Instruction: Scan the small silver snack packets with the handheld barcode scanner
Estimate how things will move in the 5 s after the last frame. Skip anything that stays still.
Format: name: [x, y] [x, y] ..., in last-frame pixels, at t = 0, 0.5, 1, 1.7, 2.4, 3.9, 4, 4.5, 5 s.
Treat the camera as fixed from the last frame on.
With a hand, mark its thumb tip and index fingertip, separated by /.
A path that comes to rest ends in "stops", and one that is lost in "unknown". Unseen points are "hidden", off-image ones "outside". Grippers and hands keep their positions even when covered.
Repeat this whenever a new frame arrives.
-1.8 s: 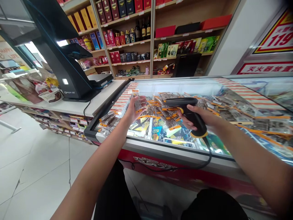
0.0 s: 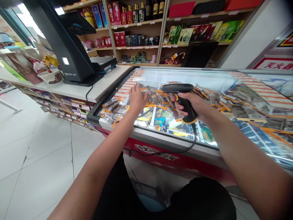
small silver snack packet with orange edges: hidden [117, 104] [136, 84] [142, 88] [143, 88] hidden hidden hidden hidden
small silver snack packet with orange edges: hidden hidden hidden hidden hidden [112, 110] [112, 109] [120, 89] hidden
left hand: [148, 92]/[144, 85] [118, 101]/[116, 101] [130, 76]/[134, 80] [133, 83]/[139, 80] [142, 85]/[139, 87] [112, 103]/[110, 106] [111, 104]/[110, 107] [119, 91]/[116, 90] unknown

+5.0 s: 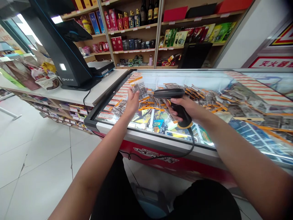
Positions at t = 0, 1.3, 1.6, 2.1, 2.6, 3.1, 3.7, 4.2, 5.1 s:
black and yellow handheld barcode scanner: [176, 103] [180, 100] [179, 100] [173, 107] [173, 107] [176, 102] [177, 101] [180, 98] [172, 109]
small silver snack packet with orange edges: hidden hidden [127, 100] [127, 92] [130, 80] [135, 82] [134, 85] [150, 90] hidden
right hand: [166, 100]/[171, 105] [169, 95]/[173, 101] [168, 97]/[172, 103] [164, 106]/[168, 109] [165, 105]/[170, 110] [167, 100]/[169, 105] [167, 99]/[169, 104] [169, 94]/[173, 102] [163, 109]/[168, 112]

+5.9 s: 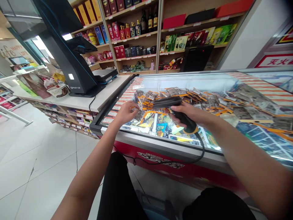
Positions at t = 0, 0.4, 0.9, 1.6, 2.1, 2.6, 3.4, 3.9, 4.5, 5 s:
black and yellow handheld barcode scanner: [176, 109] [172, 115] [163, 118] [158, 126] [158, 126] [150, 121] [134, 94] [154, 93] [180, 91] [167, 90]
small silver snack packet with orange edges: [139, 114] [145, 90] [151, 95] hidden hidden hidden hidden hidden hidden hidden
left hand: [134, 111]/[139, 110] [140, 92]/[140, 87] [151, 94]/[151, 92] [154, 116]/[137, 92] [148, 119]/[139, 98] [143, 126]/[140, 136] [134, 98]/[136, 96] unknown
right hand: [166, 109]/[171, 113] [167, 117]/[167, 118] [157, 125]/[161, 121] [166, 117]/[177, 92] [168, 127]/[172, 104] [153, 133]/[154, 128] [288, 107]/outside outside/[292, 114] outside outside

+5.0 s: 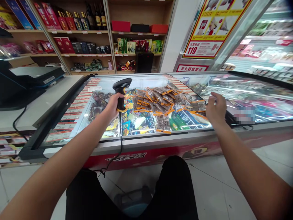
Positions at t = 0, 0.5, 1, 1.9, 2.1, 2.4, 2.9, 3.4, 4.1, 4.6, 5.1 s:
black and yellow handheld barcode scanner: [121, 91] [77, 101] [82, 105] [90, 111] [90, 111] [89, 111] [70, 108] [39, 119] [45, 119] [34, 118] [41, 118]
small silver snack packet with orange edges: [163, 123] [164, 123] [157, 117] [120, 94] [120, 94] [119, 95] [110, 100] [91, 112] [85, 106] [73, 107] [73, 107]
left hand: [124, 96]/[122, 95] [70, 93]/[83, 101] [78, 94]/[88, 104] [89, 109]/[95, 117] [89, 109]/[94, 118] [88, 109]/[94, 118] [66, 103]/[78, 111] [30, 111]/[50, 115] [39, 109]/[56, 118] [25, 112]/[47, 117] [32, 112]/[51, 116]
right hand: [211, 98]/[208, 93] [162, 119]/[167, 121] [146, 120]/[151, 114] [124, 75]/[121, 87] [125, 75]/[121, 88] [123, 76]/[121, 89] [108, 98]/[112, 99] [97, 110]/[98, 110] [85, 112]/[89, 103] [124, 95]/[132, 88] [135, 94]/[139, 95]

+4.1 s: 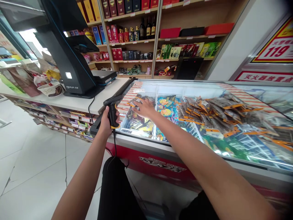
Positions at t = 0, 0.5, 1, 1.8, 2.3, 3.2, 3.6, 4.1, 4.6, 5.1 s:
black and yellow handheld barcode scanner: [112, 108] [106, 106] [110, 107] [114, 109] [121, 113] [127, 115] [108, 109] [111, 109] stops
small silver snack packet with orange edges: [135, 104] [128, 103] [128, 103] hidden hidden hidden hidden hidden hidden hidden
small silver snack packet with orange edges: hidden hidden [189, 109] [149, 112] [152, 103] [152, 103] [148, 106] [131, 108] [130, 103] [130, 103]
left hand: [110, 100]/[116, 109] [102, 101]/[110, 107] [106, 101]/[113, 107] [113, 104]/[118, 111] [117, 113]/[124, 116] [123, 113]/[129, 118] [105, 101]/[111, 110] [108, 101]/[113, 111] stops
right hand: [131, 109]/[134, 102] [169, 100]/[179, 94] [184, 101]/[187, 103] [148, 117]/[147, 105] [154, 99]/[151, 99] [154, 98]/[151, 99] [149, 104]/[158, 94] [130, 115]/[131, 103] [171, 100]/[179, 97] [181, 103]/[181, 101]

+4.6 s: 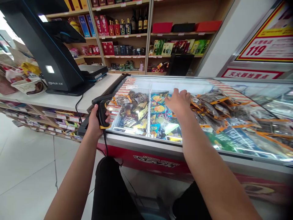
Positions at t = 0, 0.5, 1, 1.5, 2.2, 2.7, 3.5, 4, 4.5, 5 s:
black and yellow handheld barcode scanner: [101, 108] [102, 107] [101, 108] [108, 111] [117, 113] [108, 110] [103, 108] [104, 108] [107, 110] [113, 113]
small silver snack packet with orange edges: hidden [174, 105] [146, 111] [147, 98] [146, 98] [138, 106] hidden hidden hidden hidden
small silver snack packet with orange edges: hidden hidden hidden hidden hidden hidden hidden [157, 106] [154, 90] [147, 97]
left hand: [98, 100]/[104, 110] [98, 100]/[105, 108] [99, 99]/[104, 110] [103, 108]/[112, 111] [113, 110]/[121, 116] [106, 104]/[112, 114] [100, 101]/[106, 111] [102, 101]/[107, 112] [104, 105]/[111, 111] [110, 110]/[118, 116]
right hand: [164, 96]/[172, 93] [174, 100]/[173, 98] [145, 106]/[147, 100] [140, 99]/[143, 95] [147, 87]/[143, 95] [140, 100]/[140, 100] [153, 98]/[159, 95] [156, 107]/[159, 104] [152, 94]/[157, 91] [146, 95]/[148, 95]

